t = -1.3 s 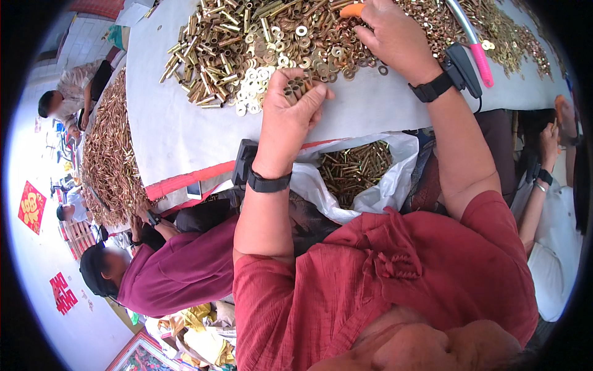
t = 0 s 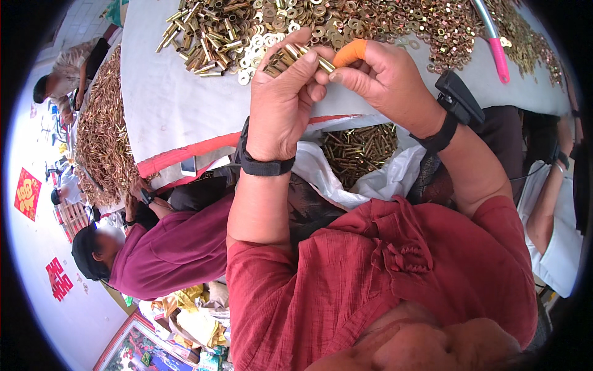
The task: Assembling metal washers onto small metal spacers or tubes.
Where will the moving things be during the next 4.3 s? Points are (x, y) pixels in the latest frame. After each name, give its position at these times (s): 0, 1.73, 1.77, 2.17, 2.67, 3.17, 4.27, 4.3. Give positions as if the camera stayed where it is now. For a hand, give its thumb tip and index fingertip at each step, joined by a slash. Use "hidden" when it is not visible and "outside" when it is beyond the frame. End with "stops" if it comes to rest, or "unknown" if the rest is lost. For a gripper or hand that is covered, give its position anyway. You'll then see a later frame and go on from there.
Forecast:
bunch of brass tubes: (285, 60) (305, 68) (301, 68) (295, 65) (298, 61) (300, 65) (327, 66) (327, 66)
brass bolt: (324, 64) (329, 58) (326, 58) (321, 56) (324, 52) (326, 56) (354, 57) (353, 57)
flat metal washer: hidden (335, 52) (333, 52) (326, 52) (328, 48) (329, 52) (357, 55) (356, 55)
left hand: (305, 52)/(303, 34) (332, 69)/(328, 62) (329, 67)/(326, 60) (323, 65)/(320, 59) (328, 61)/(325, 52) (328, 64)/(323, 62) (355, 71)/(349, 65) (356, 71)/(349, 65)
right hand: (335, 75)/(339, 65) (348, 55)/(342, 44) (347, 55)/(341, 44) (348, 57)/(350, 47) (381, 54)/(370, 24) (354, 63)/(354, 52) (366, 54)/(362, 51) (370, 51)/(363, 49)

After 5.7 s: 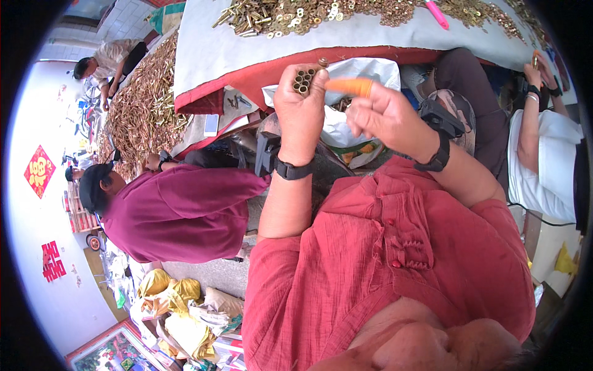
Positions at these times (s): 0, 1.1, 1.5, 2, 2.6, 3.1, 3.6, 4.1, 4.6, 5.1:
bunch of brass tubes: (303, 82) (344, 113) (344, 111) (337, 89) (290, 10) (302, 14) (305, 11) (304, 10) (299, 6) (292, 8)
brass bolt: (321, 66) (359, 106) (354, 100) hidden hidden hidden hidden hidden hidden hidden
flat metal washer: (322, 63) (363, 107) hidden hidden hidden hidden hidden hidden hidden hidden
small hex nut: (323, 61) (366, 107) hidden hidden hidden hidden hidden hidden hidden hidden
left hand: (325, 73)/(322, 69) (358, 113)/(354, 106) (350, 106)/(346, 98) (350, 87)/(347, 82) (303, 5)/(297, 6) (312, 12)/(314, 13) (316, 8)/(317, 8) (316, 9)/(319, 5) (306, 0)/outside (297, 0)/(303, 0)
right hand: (347, 112)/(332, 82) (369, 108)/(367, 98) (364, 96)/(364, 87) (377, 19)/(375, 2) outside (341, 16)/(341, 11) outside outside outside outside

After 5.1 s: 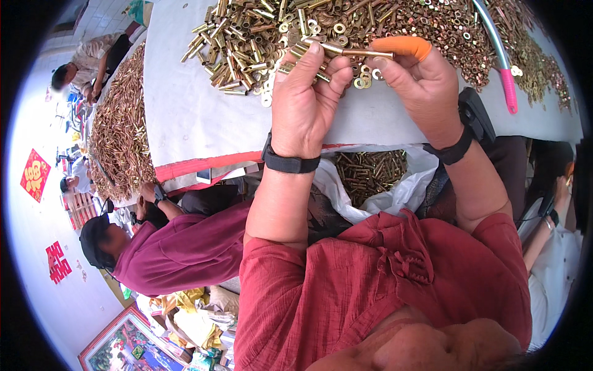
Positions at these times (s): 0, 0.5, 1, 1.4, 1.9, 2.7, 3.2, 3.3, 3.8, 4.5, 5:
bunch of brass tubes: (301, 61) (318, 66) (326, 66) (344, 75) (352, 78) (353, 75) (370, 73) (368, 71) (384, 78) (315, 63) (337, 76)
brass bolt: (365, 53) (338, 58) (350, 55) (367, 69) (373, 74) (373, 73) (387, 74) (388, 74) (402, 78) (390, 99) (381, 115)
flat metal washer: hidden hidden hidden (381, 59) (379, 74) hidden hidden hidden hidden hidden (393, 121)
left hand: (310, 47)/(321, 45) (331, 48)/(342, 52) (349, 60)/(348, 59) (367, 80)/(359, 75) (373, 82)/(368, 77) (369, 80)/(361, 69) (384, 86)/(374, 73) (385, 86)/(375, 72) (392, 90)/(382, 73) (344, 58)/(342, 60) (362, 80)/(361, 72)
right hand: (377, 64)/(377, 50) (403, 73)/(408, 67) (397, 83)/(401, 74) (392, 65)/(392, 54) (387, 73)/(381, 60) (394, 80)/(392, 64) (398, 72)/(391, 63) (399, 72)/(392, 63) (406, 67)/(405, 61) (386, 85)/(364, 62) (395, 38)/(388, 26)

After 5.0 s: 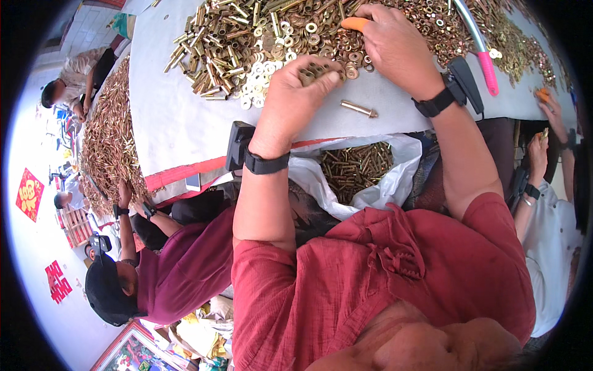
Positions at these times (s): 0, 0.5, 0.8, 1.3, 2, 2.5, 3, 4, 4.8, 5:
bunch of brass tubes: (313, 74) (299, 67) (297, 66) (282, 63) (306, 68) (290, 64) (306, 71) (317, 70) (309, 73) (305, 72)
brass bolt: hidden hidden hidden (346, 48) (330, 62) (305, 50) (326, 63) (335, 65) (332, 61) (328, 63)
flat metal washer: hidden hidden hidden hidden hidden hidden (343, 75) hidden (333, 61) (329, 60)
left hand: (338, 76)/(336, 69) (323, 65)/(324, 61) (315, 61)/(319, 58) (297, 52)/(302, 48) (317, 54)/(325, 55) (309, 56)/(308, 53) (328, 69)/(326, 64) (339, 69)/(337, 67) (332, 69)/(329, 66) (327, 70)/(325, 68)
right hand: (368, 32)/(360, 22) (368, 36)/(354, 30) (370, 37)/(361, 30) (360, 52)/(351, 35) (343, 74)/(330, 44) (375, 67)/(374, 51) (353, 82)/(357, 75) (355, 72)/(347, 56) (369, 72)/(369, 64) (385, 72)/(381, 62)

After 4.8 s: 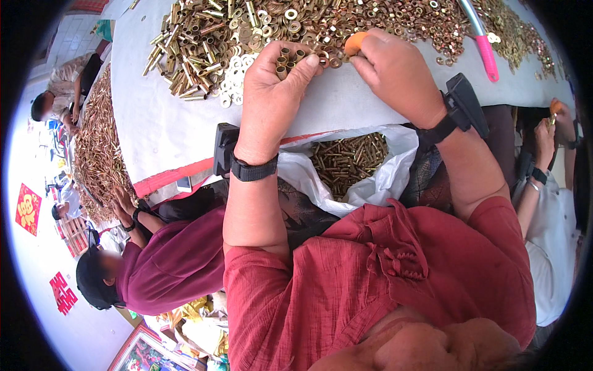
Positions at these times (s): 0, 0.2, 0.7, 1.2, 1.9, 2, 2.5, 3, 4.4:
bunch of brass tubes: (289, 63) (285, 63) (306, 60) (312, 66) (311, 74) (312, 75) (311, 74) (309, 79) (278, 61)
brass bolt: (314, 49) (310, 51) (328, 50) (333, 58) (332, 68) (334, 69) (332, 69) (330, 71) (303, 47)
flat metal washer: (316, 48) (311, 48) hidden hidden hidden hidden (336, 68) hidden (305, 44)
small hex nut: hidden hidden hidden (342, 53) (339, 65) (339, 66) (341, 65) (336, 68) (306, 40)
left hand: (315, 57)/(311, 54) (310, 59)/(307, 56) (324, 61)/(319, 54) (331, 68)/(327, 63) (334, 78)/(326, 72) (333, 79)/(325, 73) (334, 78)/(325, 69) (332, 79)/(322, 73) (303, 51)/(299, 50)
right hand: (357, 59)/(357, 50) (375, 57)/(370, 47) (352, 58)/(357, 47) (347, 53)/(344, 44) (349, 65)/(342, 57) (349, 68)/(342, 58) (349, 67)/(342, 55) (341, 69)/(345, 57) (326, 72)/(307, 38)

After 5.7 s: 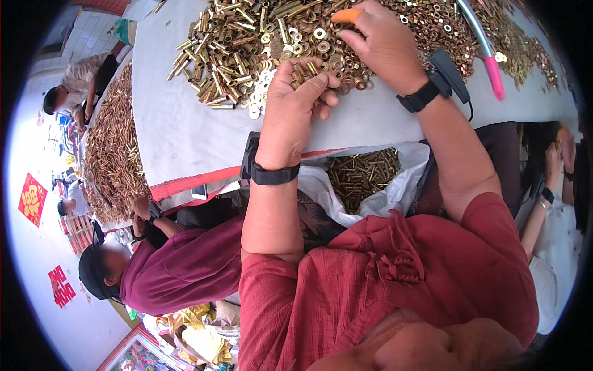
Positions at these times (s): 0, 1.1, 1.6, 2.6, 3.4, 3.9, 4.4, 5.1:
bunch of brass tubes: (307, 74) (283, 72) (292, 66) (281, 68) (298, 73) (291, 77) (332, 86) (324, 84)
brass bolt: hidden hidden (355, 25) (339, 55) (307, 66) (312, 61) (354, 78) (348, 77)
flat metal washer: hidden hidden hidden hidden hidden (370, 73) (366, 80) (352, 74)
left hand: (324, 74)/(319, 65) (299, 63)/(301, 63) (312, 66)/(306, 59) (294, 60)/(301, 55) (308, 64)/(314, 61) (313, 71)/(313, 68) (354, 89)/(349, 82) (347, 87)/(343, 82)
right hand: (345, 31)/(342, 17) (369, 28)/(360, 14) (359, 30)/(361, 21) (363, 54)/(350, 38) (351, 68)/(356, 57) (379, 77)/(377, 66) (369, 81)/(367, 69) (379, 72)/(368, 59)

